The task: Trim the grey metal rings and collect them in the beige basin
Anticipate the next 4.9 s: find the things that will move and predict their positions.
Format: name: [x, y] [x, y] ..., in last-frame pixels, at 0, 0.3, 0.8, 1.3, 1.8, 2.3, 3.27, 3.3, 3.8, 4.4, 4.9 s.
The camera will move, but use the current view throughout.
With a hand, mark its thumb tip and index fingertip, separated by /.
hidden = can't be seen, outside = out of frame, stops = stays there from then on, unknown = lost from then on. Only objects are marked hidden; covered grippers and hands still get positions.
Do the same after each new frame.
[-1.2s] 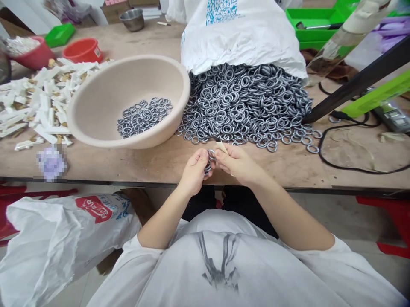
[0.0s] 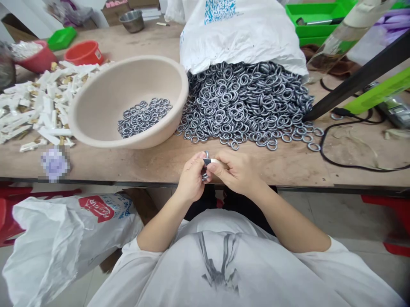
small trimming knife with cream handle: [212, 162] [214, 154] [193, 141] [225, 143] [222, 144] [214, 159] [217, 125] [216, 130] [222, 119] [211, 148] [205, 158]
handful of grey metal rings: [205, 172] [205, 173] [176, 166] [206, 172] [209, 172] [206, 173] [192, 164] [192, 164] [198, 171] [204, 166] [200, 170]
left hand: [208, 150]/[205, 163] [211, 156]/[207, 170] [176, 153]/[178, 154] [214, 151]/[214, 160] [215, 149]/[211, 167] [207, 147]/[207, 168] [196, 150]/[198, 149] [197, 150]/[198, 149] [205, 154]/[206, 162] [203, 147]/[205, 158] [200, 144]/[200, 159]
right hand: [209, 165]/[219, 173] [210, 154]/[221, 165] [197, 139]/[197, 140] [210, 143]/[215, 147] [213, 150]/[214, 149] [211, 161]/[221, 170] [208, 133]/[211, 127] [203, 136]/[206, 130] [213, 125]/[216, 125] [194, 150]/[206, 158] [201, 161]/[213, 171]

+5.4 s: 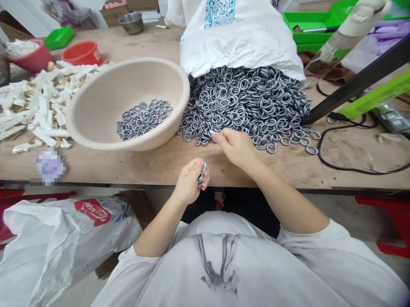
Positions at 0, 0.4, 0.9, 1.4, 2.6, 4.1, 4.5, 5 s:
small trimming knife with cream handle: [213, 134] [216, 118] [216, 141] [215, 151] [193, 140] [206, 166] [206, 165] [202, 147]
handful of grey metal rings: [201, 175] [188, 167] [201, 166] [204, 174] [180, 170] [200, 178] [198, 178] [181, 169]
left hand: [205, 158]/[203, 173] [189, 150]/[191, 157] [200, 147]/[205, 157] [210, 150]/[208, 161] [184, 155]/[187, 152] [201, 148]/[203, 167] [202, 153]/[203, 171] [183, 153]/[186, 155]
right hand: [210, 133]/[222, 146] [217, 120]/[218, 120] [204, 142]/[207, 153] [205, 146]/[200, 151] [197, 140]/[197, 139] [201, 170]/[211, 174] [202, 165]/[215, 174] [204, 150]/[208, 148]

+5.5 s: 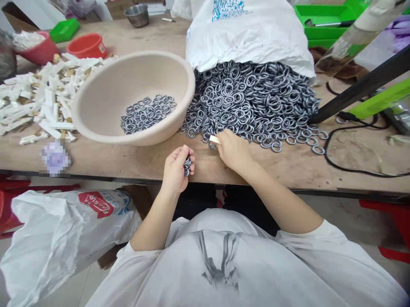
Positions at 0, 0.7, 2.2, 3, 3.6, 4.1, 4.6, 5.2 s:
small trimming knife with cream handle: [214, 140] [227, 148] [219, 158] [214, 161] [213, 163] [217, 158] [241, 147] [233, 157]
handful of grey metal rings: [187, 166] [208, 172] [205, 173] [201, 169] [205, 173] [207, 179] [140, 79] hidden
left hand: [191, 145]/[191, 154] [220, 154]/[215, 162] [212, 157]/[209, 165] [206, 149]/[203, 159] [210, 152]/[209, 163] [215, 156]/[213, 168] [142, 84]/[142, 81] [219, 152]/[220, 165]
right hand: [215, 141]/[216, 143] [215, 151]/[213, 147] [215, 161]/[220, 164] [210, 164]/[220, 171] [209, 167]/[223, 174] [203, 164]/[208, 160] [237, 149]/[241, 150] [218, 160]/[222, 159]

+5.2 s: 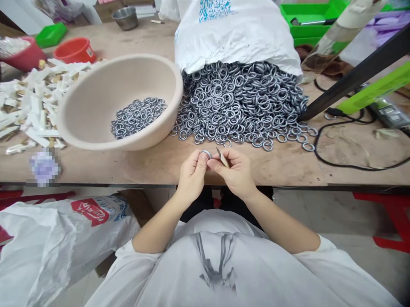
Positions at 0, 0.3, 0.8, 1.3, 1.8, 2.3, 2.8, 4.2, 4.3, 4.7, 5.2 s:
small trimming knife with cream handle: [223, 159] [221, 153] [210, 168] [207, 162] [207, 133] [210, 148] [203, 162] [208, 143] [205, 144] [209, 147] [208, 153]
handful of grey metal rings: [206, 156] [208, 164] [204, 165] [203, 169] [182, 166] [196, 161] [197, 166] hidden hidden hidden [196, 173]
left hand: [208, 154]/[211, 166] [208, 160]/[206, 175] [205, 162]/[200, 174] [201, 166]/[202, 180] [184, 159]/[188, 160] [197, 152]/[198, 163] [201, 161]/[198, 168] [191, 149]/[190, 150] [192, 149]/[189, 150] [197, 149]/[198, 149] [200, 156]/[202, 164]
right hand: [207, 162]/[213, 161] [211, 156]/[211, 159] [205, 172]/[220, 181] [199, 166]/[201, 162] [204, 136]/[205, 140] [199, 151]/[201, 149] [199, 166]/[210, 173] [206, 144]/[206, 139] [203, 148]/[204, 142] [196, 148]/[203, 152] [198, 159]/[199, 153]

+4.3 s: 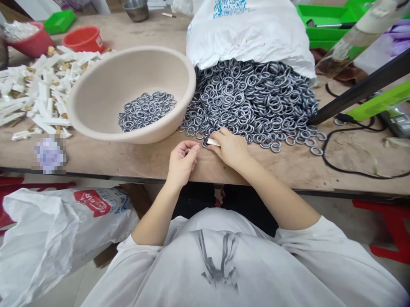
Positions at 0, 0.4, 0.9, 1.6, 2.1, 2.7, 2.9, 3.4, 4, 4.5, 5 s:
small trimming knife with cream handle: [212, 142] [218, 145] [219, 150] [215, 163] [211, 164] [202, 142] [200, 137] [210, 138] [220, 143] [210, 158] [205, 141]
handful of grey metal rings: hidden hidden [205, 169] [202, 171] [202, 171] [201, 167] [185, 157] [188, 158] [207, 160] [205, 162] [189, 165]
left hand: [200, 145]/[197, 147] [206, 146]/[206, 146] [212, 152]/[211, 161] [210, 158]/[207, 169] [208, 152]/[205, 166] [204, 158]/[203, 170] [189, 149]/[193, 150] [190, 139]/[191, 152] [212, 147]/[206, 161] [211, 151]/[202, 163] [194, 153]/[197, 149]
right hand: [209, 146]/[211, 139] [205, 145]/[211, 150] [211, 155]/[209, 149] [212, 161]/[226, 171] [206, 169]/[224, 176] [217, 137]/[226, 150] [197, 142]/[199, 135] [200, 140]/[204, 150] [213, 143]/[208, 149] [206, 161]/[216, 169] [210, 141]/[210, 140]

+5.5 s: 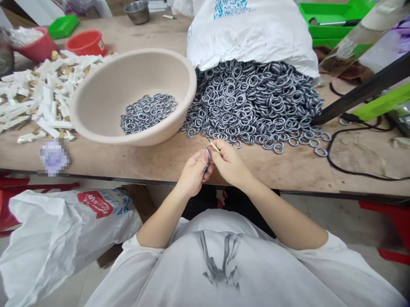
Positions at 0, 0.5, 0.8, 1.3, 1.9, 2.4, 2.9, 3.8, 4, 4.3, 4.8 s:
small trimming knife with cream handle: [214, 147] [218, 151] [210, 160] [202, 139] [212, 146] [196, 146] [213, 144] [210, 161] [211, 162] [212, 150] [214, 136]
handful of grey metal rings: [206, 165] [203, 164] [204, 167] [194, 168] [178, 168] [177, 163] [193, 162] [200, 180] [202, 180] [205, 183] [183, 165]
left hand: [209, 147]/[211, 162] [208, 147]/[205, 162] [209, 147]/[203, 162] [201, 156]/[200, 168] [185, 152]/[183, 158] [179, 143]/[181, 152] [206, 154]/[205, 164] [210, 152]/[202, 171] [211, 152]/[202, 171] [215, 161]/[204, 178] [185, 148]/[188, 152]
right hand: [207, 148]/[209, 156] [210, 155]/[209, 155] [207, 164]/[215, 169] [200, 140]/[203, 138] [209, 148]/[212, 145] [198, 147]/[196, 142] [202, 148]/[209, 157] [210, 166]/[217, 172] [208, 166]/[217, 173] [219, 141]/[226, 156] [212, 138]/[212, 142]

